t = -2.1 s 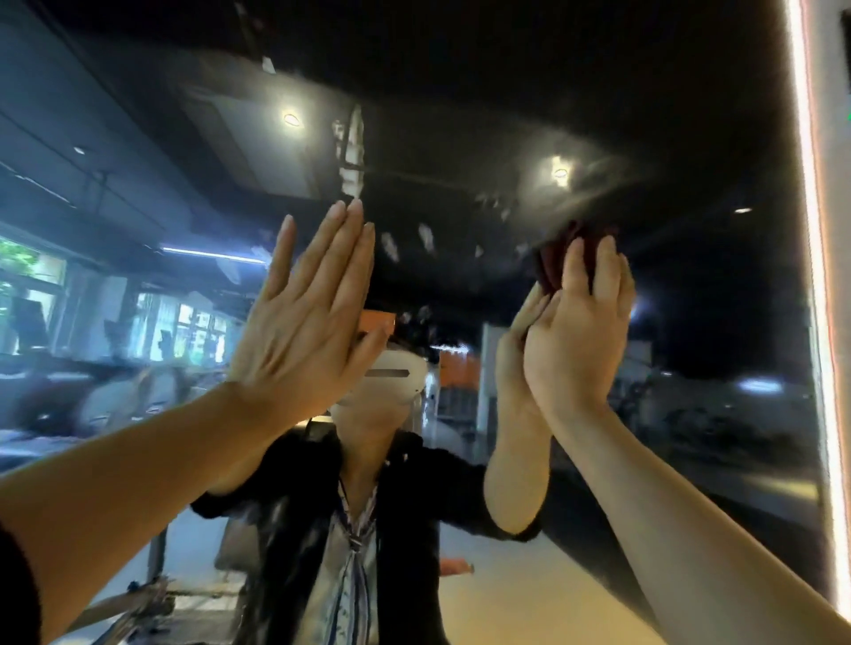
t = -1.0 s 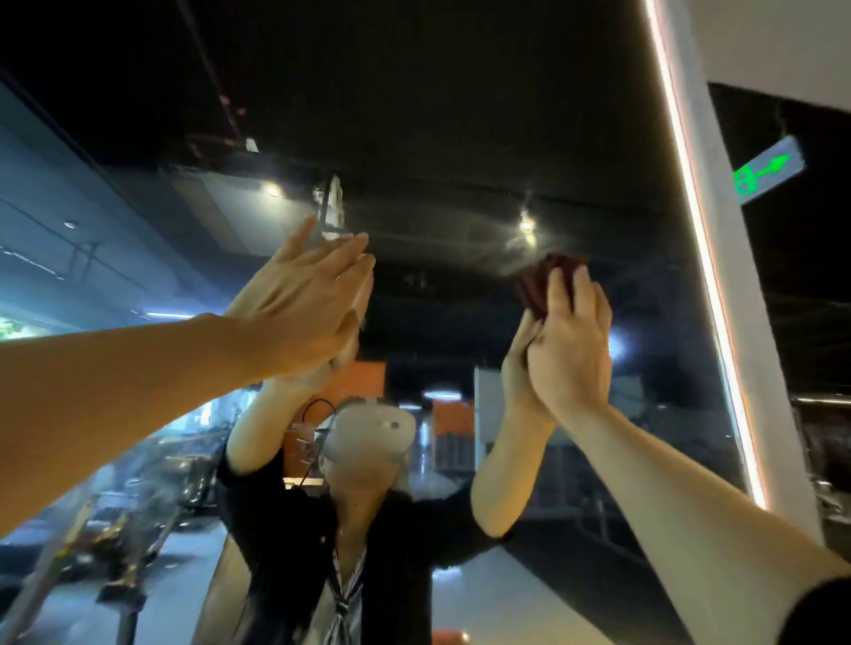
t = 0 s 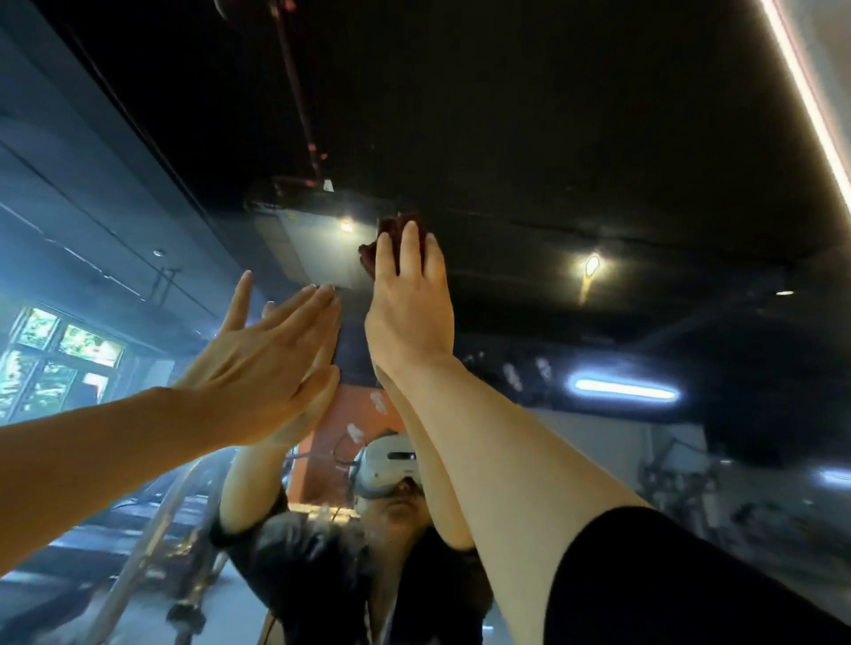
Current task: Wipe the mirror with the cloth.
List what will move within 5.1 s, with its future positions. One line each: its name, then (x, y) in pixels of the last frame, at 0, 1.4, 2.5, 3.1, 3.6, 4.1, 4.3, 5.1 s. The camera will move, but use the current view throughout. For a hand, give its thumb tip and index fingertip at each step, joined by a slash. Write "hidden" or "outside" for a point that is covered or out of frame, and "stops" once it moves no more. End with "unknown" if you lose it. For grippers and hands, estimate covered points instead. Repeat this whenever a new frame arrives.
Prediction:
dark red cloth: (394, 243) (549, 350) (516, 433) outside outside outside outside outside
left hand: (337, 353)/(308, 320) (414, 522)/(398, 340) (471, 601)/(447, 430) outside/(432, 566) outside outside outside outside/(282, 601)
right hand: (379, 286)/(389, 227) (535, 389)/(547, 343) (538, 496)/(513, 432) outside outside outside outside outside

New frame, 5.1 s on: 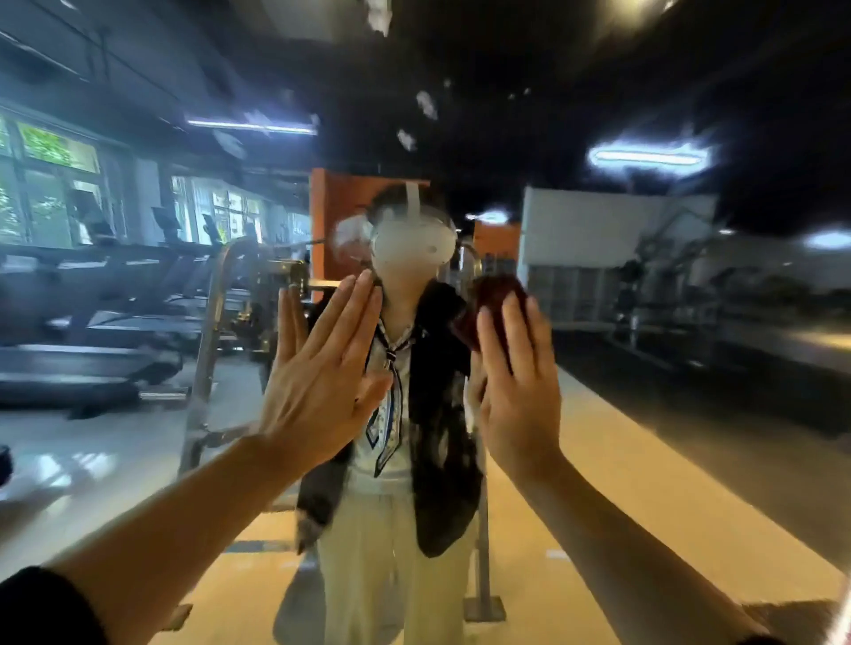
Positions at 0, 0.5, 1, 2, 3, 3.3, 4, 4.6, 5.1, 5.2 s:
dark red cloth: (493, 310) (414, 357) (398, 441) (558, 362) (453, 139) (380, 169) (393, 128) (609, 47) (640, 29) outside
left hand: (390, 359)/(368, 284) (372, 357)/(371, 289) (362, 441)/(360, 346) (361, 462)/(371, 358) (337, 306)/(299, 147) (318, 310)/(296, 152) (361, 213)/(323, 81) (425, 172)/(399, 14) (409, 150)/(371, 63) (407, 156)/(369, 64)
right hand: (482, 357)/(490, 309) (423, 398)/(404, 359) (423, 468)/(394, 436) (539, 400)/(561, 360) (438, 197)/(449, 131) (413, 224)/(382, 161) (422, 183)/(396, 115) (600, 97)/(620, 43) (622, 88)/(657, 7) (624, 51)/outside

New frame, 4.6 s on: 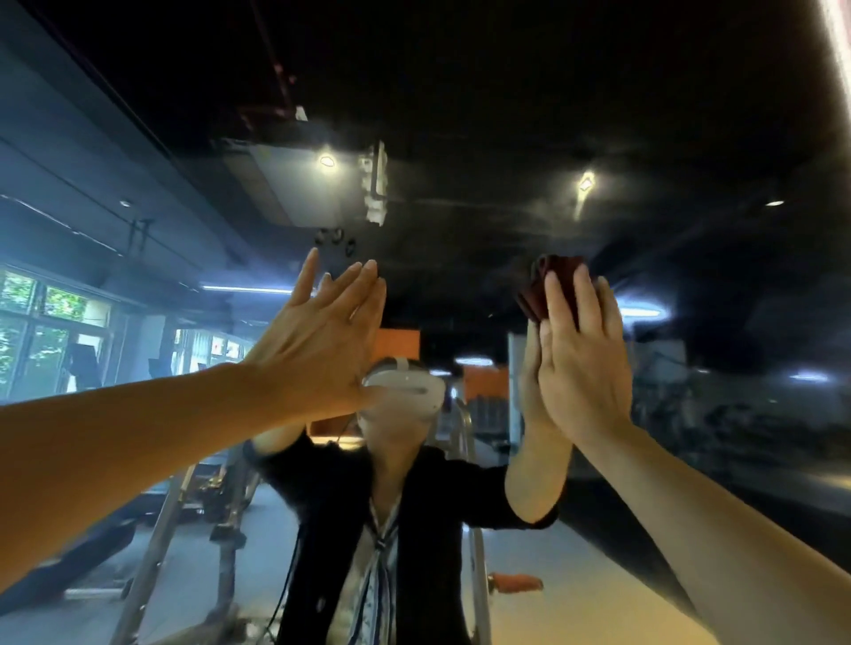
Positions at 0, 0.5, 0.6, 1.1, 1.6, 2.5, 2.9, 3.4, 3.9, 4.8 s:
dark red cloth: (551, 286) (573, 271) (576, 252) (376, 194) (280, 267) (542, 200) (348, 150) (105, 214) (173, 339) (229, 571)
left hand: (400, 386)/(379, 268) (386, 368)/(355, 296) (383, 372)/(354, 296) (299, 333)/(272, 255) (268, 371)/(228, 270) (425, 324)/(403, 251) (247, 309)/(224, 251) (73, 395)/(61, 299) (134, 523)/(143, 389) outside/(180, 500)
right hand: (550, 323)/(559, 281) (568, 309)/(583, 258) (564, 285)/(580, 245) (353, 236)/(366, 178) (299, 333)/(259, 260) (522, 246)/(543, 190) (340, 190)/(341, 130) (118, 264)/(82, 193) (208, 399)/(158, 335) (277, 592)/(221, 561)

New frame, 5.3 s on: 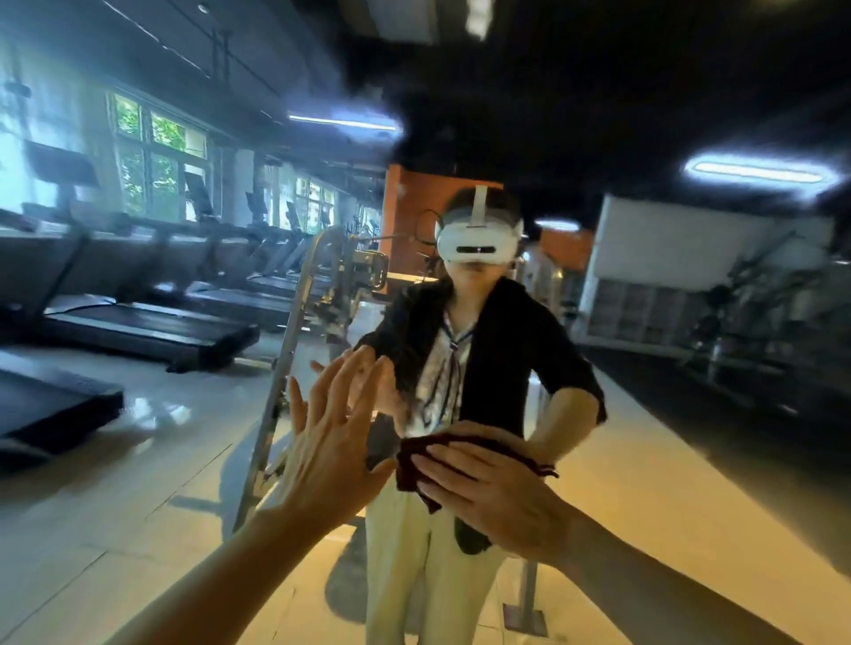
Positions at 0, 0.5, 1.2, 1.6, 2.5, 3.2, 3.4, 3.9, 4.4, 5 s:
dark red cloth: (432, 467) (462, 463) (444, 496) (354, 424) (301, 408) (422, 452) (256, 457) (332, 469) (448, 468) (457, 301)
left hand: (408, 465)/(382, 357) (396, 530)/(383, 426) (352, 555)/(349, 458) (298, 488)/(277, 400) (259, 490)/(255, 401) (219, 501)/(212, 414) (231, 506)/(228, 420) (286, 519)/(290, 428) (329, 527)/(339, 438) (277, 377)/(285, 303)
right hand: (451, 478)/(424, 452) (485, 480)/(455, 459) (458, 528)/(436, 492) (373, 461)/(351, 428) (302, 450)/(303, 413) (411, 496)/(428, 443) (255, 490)/(254, 452) (343, 497)/(334, 463) (449, 507)/(456, 471) (427, 331)/(465, 298)

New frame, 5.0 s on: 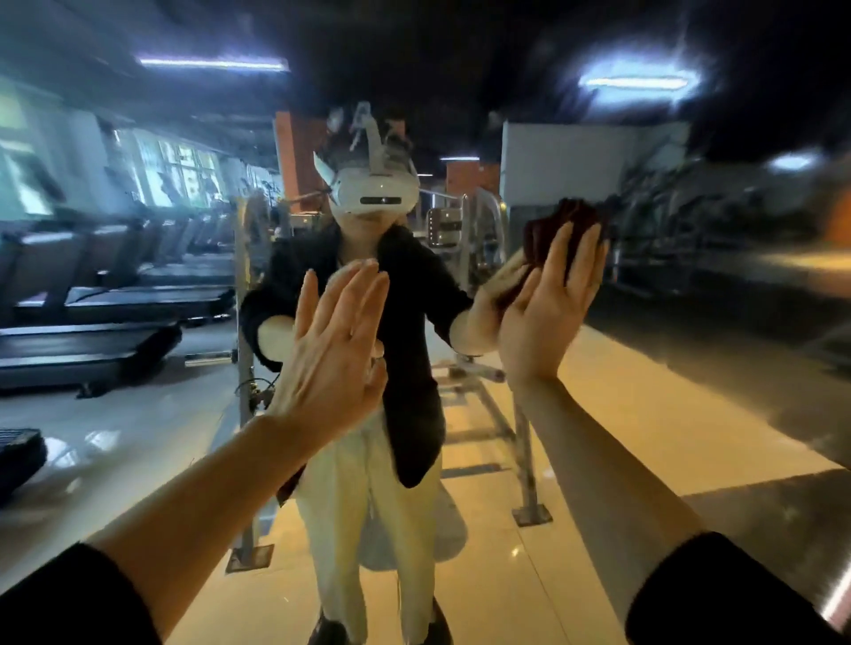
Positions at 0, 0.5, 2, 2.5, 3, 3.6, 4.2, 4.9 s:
dark red cloth: (562, 234) (447, 174) (373, 155) (378, 175) (481, 150) outside outside outside
left hand: (376, 353)/(376, 271) (323, 190)/(309, 99) (337, 178)/(273, 69) (349, 194)/(275, 75) (348, 179)/(288, 80) (391, 20)/outside (344, 30)/outside (467, 78)/outside
right hand: (539, 270)/(563, 230) (428, 224)/(449, 167) (384, 202)/(373, 147) (401, 213)/(370, 160) (477, 192)/(474, 143) (628, 6)/outside (359, 22)/outside outside

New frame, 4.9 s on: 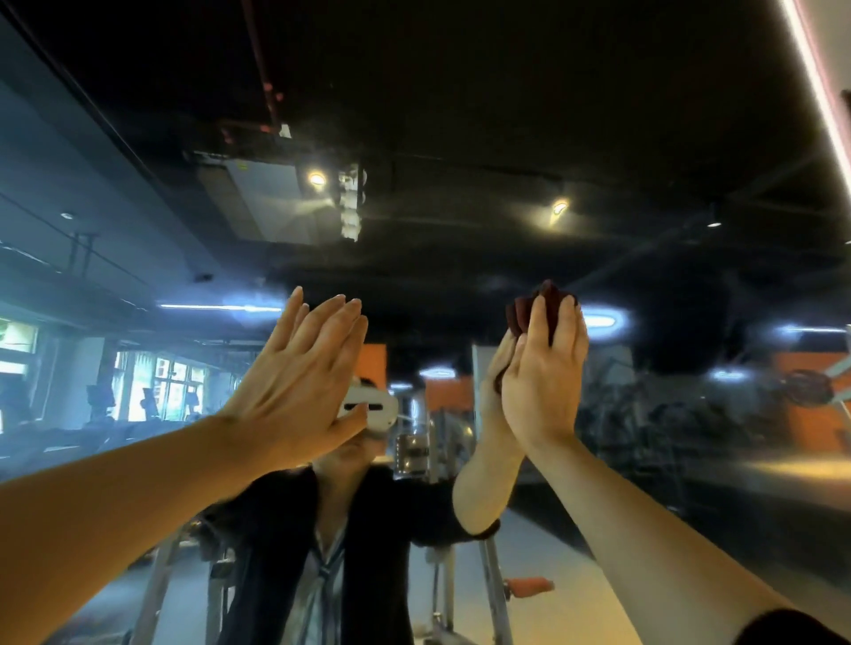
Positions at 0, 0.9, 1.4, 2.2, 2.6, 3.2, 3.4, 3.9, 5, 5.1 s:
dark red cloth: (541, 311) (111, 207) (178, 306) (256, 410) (224, 486) (249, 561) outside outside outside outside
left hand: (365, 400)/(347, 323) outside outside (43, 578)/(15, 450) outside/(38, 578) outside/(69, 629) outside/(67, 631) outside outside outside
right hand: (523, 337)/(545, 303) (93, 261)/(108, 204) (164, 347)/(192, 300) (234, 446)/(269, 395) (235, 541)/(212, 478) (246, 618)/(243, 559) outside outside outside outside

